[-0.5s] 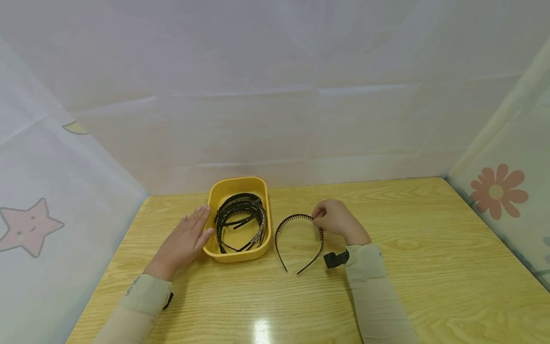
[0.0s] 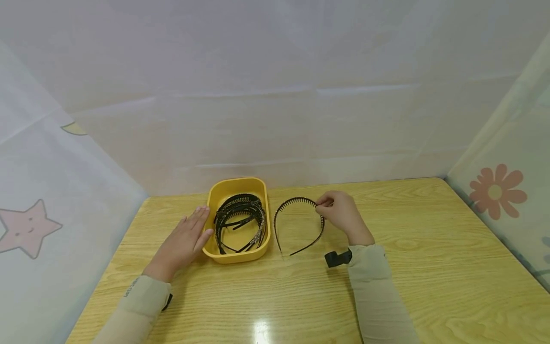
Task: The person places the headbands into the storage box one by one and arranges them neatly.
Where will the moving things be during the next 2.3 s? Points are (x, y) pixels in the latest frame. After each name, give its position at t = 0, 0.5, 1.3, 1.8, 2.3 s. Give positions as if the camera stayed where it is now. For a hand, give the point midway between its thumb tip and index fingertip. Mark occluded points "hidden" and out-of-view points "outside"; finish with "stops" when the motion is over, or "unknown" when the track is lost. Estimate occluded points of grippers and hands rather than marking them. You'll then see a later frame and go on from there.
black toothed headband: (299, 223) (282, 209) (243, 209) (240, 221) hidden
right hand: (309, 206) (297, 197) (259, 196) (252, 204) unknown

